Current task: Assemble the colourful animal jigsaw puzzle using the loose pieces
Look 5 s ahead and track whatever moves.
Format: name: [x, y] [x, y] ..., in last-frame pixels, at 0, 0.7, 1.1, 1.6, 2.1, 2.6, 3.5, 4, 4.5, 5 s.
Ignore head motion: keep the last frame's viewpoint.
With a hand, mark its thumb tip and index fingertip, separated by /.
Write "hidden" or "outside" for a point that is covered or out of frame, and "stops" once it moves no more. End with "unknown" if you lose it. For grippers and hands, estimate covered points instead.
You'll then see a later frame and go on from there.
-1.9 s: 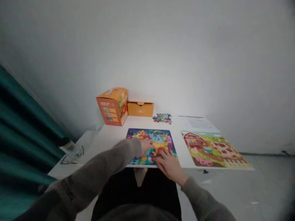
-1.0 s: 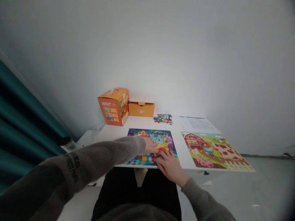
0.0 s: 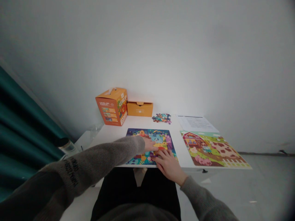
light turquoise puzzle piece: hidden hidden hidden hidden [156, 142] [160, 142] [165, 142] stops
dark navy puzzle piece: hidden hidden hidden hidden hidden [142, 145] [142, 143] [143, 138] [144, 141] [138, 139]
left hand: [147, 149]/[154, 150] [152, 149]/[154, 151] [153, 152]/[153, 153] [149, 146]/[156, 147] [150, 144]/[157, 141] [143, 148]/[146, 139] [141, 149]/[144, 142] [140, 142]/[144, 139] [141, 143]/[147, 140] [135, 144]/[140, 138]
right hand: [156, 162]/[150, 157] [156, 164]/[150, 158] [156, 165]/[149, 158] [156, 164]/[149, 158] [159, 145]/[159, 138] [163, 142]/[163, 141] [168, 142]/[168, 142] stops

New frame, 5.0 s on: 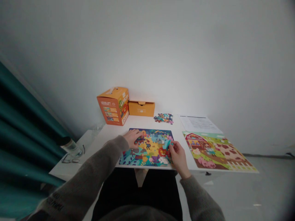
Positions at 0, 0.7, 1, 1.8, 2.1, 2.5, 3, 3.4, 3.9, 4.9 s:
light turquoise puzzle piece: [167, 145] [165, 145] [160, 143] [117, 138] [118, 138] hidden hidden hidden hidden hidden
dark navy puzzle piece: [140, 140] [116, 140] [114, 137] stops
blue multicoloured puzzle piece: [158, 119] [158, 119] [158, 119] [158, 119] [158, 119] [157, 121] [156, 122] [155, 121] [139, 124] [141, 126]
left hand: [136, 144]/[141, 139] [113, 142]/[116, 138] [138, 139]/[139, 137] [116, 135]/[119, 134] [117, 134]/[119, 133] [133, 128]/[136, 129] [135, 126]/[136, 126] [135, 126]/[136, 126] [139, 129]/[139, 121] [141, 132]/[141, 124]
right hand: [169, 144]/[169, 144] [167, 144]/[167, 145] [162, 143]/[163, 145] [165, 124]/[162, 124] [162, 122]/[160, 119] [157, 123]/[158, 122] [158, 123]/[154, 120] [157, 122]/[157, 122] [140, 125]/[142, 128] [145, 124]/[144, 127]

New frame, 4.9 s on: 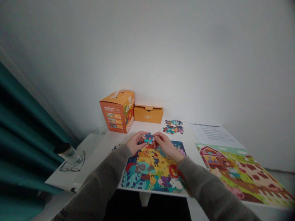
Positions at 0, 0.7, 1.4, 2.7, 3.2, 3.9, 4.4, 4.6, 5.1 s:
blue multicoloured puzzle piece: [149, 139] [149, 139] [154, 135] [173, 147] [160, 146] [156, 148] [152, 150] [150, 150] [153, 160]
left hand: [148, 145]/[148, 134] [147, 139]/[144, 137] [140, 133]/[138, 131] [141, 135]/[141, 134] [149, 147]/[150, 138] [149, 154]/[151, 145] [150, 157]/[151, 146] [148, 158]/[148, 148] [149, 161]/[150, 154]
right hand: [154, 136]/[153, 139] [153, 139]/[153, 137] [158, 136]/[158, 136] [177, 146]/[177, 147] [163, 148]/[165, 148] [162, 145]/[161, 148] [184, 141]/[182, 141] [182, 143]/[180, 142] [180, 144]/[178, 143]

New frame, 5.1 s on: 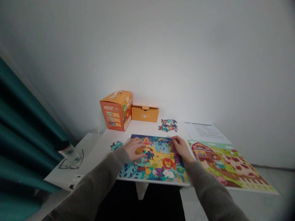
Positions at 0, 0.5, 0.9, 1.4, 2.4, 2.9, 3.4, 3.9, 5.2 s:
teal and white puzzle piece: [165, 127] [165, 127] [164, 127] [163, 126] [142, 137] [142, 137] [142, 138] [142, 139] [150, 143]
left hand: [145, 154]/[146, 148] [140, 142]/[141, 144] [140, 143]/[141, 144] [139, 141]/[140, 143] [140, 140]/[139, 135] [139, 139]/[138, 138] [140, 141]/[138, 137] [140, 141]/[138, 139] [137, 137]/[138, 137]
right hand: [173, 140]/[171, 139] [165, 130]/[164, 127] [163, 131]/[163, 125] [164, 128]/[162, 125] [146, 136]/[146, 136] [147, 137]/[148, 138] [147, 138]/[148, 139] [149, 141]/[147, 139] [156, 145]/[155, 144]

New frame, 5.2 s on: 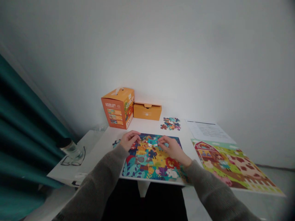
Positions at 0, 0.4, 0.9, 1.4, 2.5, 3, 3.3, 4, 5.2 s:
teal and white puzzle piece: [153, 142] [170, 157] [175, 163] [174, 164] [175, 163] [172, 159] [167, 162] [169, 161] [176, 162]
left hand: [140, 136]/[140, 135] [140, 137]/[140, 136] [141, 137]/[141, 137] [150, 146]/[151, 145] [173, 168]/[176, 160] [168, 165]/[172, 157] [163, 167]/[169, 160] [164, 165]/[169, 160] [169, 157]/[173, 153]
right hand: [159, 144]/[158, 143] [176, 159]/[175, 159] [182, 163]/[180, 162] [187, 170]/[182, 166] [187, 171]/[182, 167] [187, 171]/[182, 166] [187, 171]/[182, 167] [187, 171]/[182, 167] [182, 163]/[179, 158]

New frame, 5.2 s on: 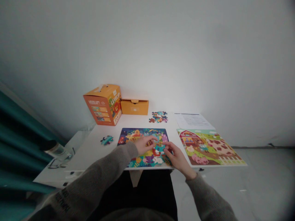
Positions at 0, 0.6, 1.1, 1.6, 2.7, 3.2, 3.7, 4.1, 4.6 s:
teal and white puzzle piece: [159, 149] [161, 151] [162, 152] [162, 152] [161, 150] [161, 149] [157, 144] [156, 147] [153, 146]
left hand: [154, 146]/[158, 142] [161, 148]/[161, 149] [160, 148]/[162, 148] [162, 151]/[162, 148] [160, 155]/[163, 148] [159, 146]/[163, 145] [156, 143]/[156, 143] [155, 152]/[158, 146] [152, 150]/[154, 147]
right hand: [165, 149]/[162, 146] [169, 156]/[165, 156] [167, 160]/[164, 159] [167, 160]/[164, 159] [170, 160]/[165, 157] stops

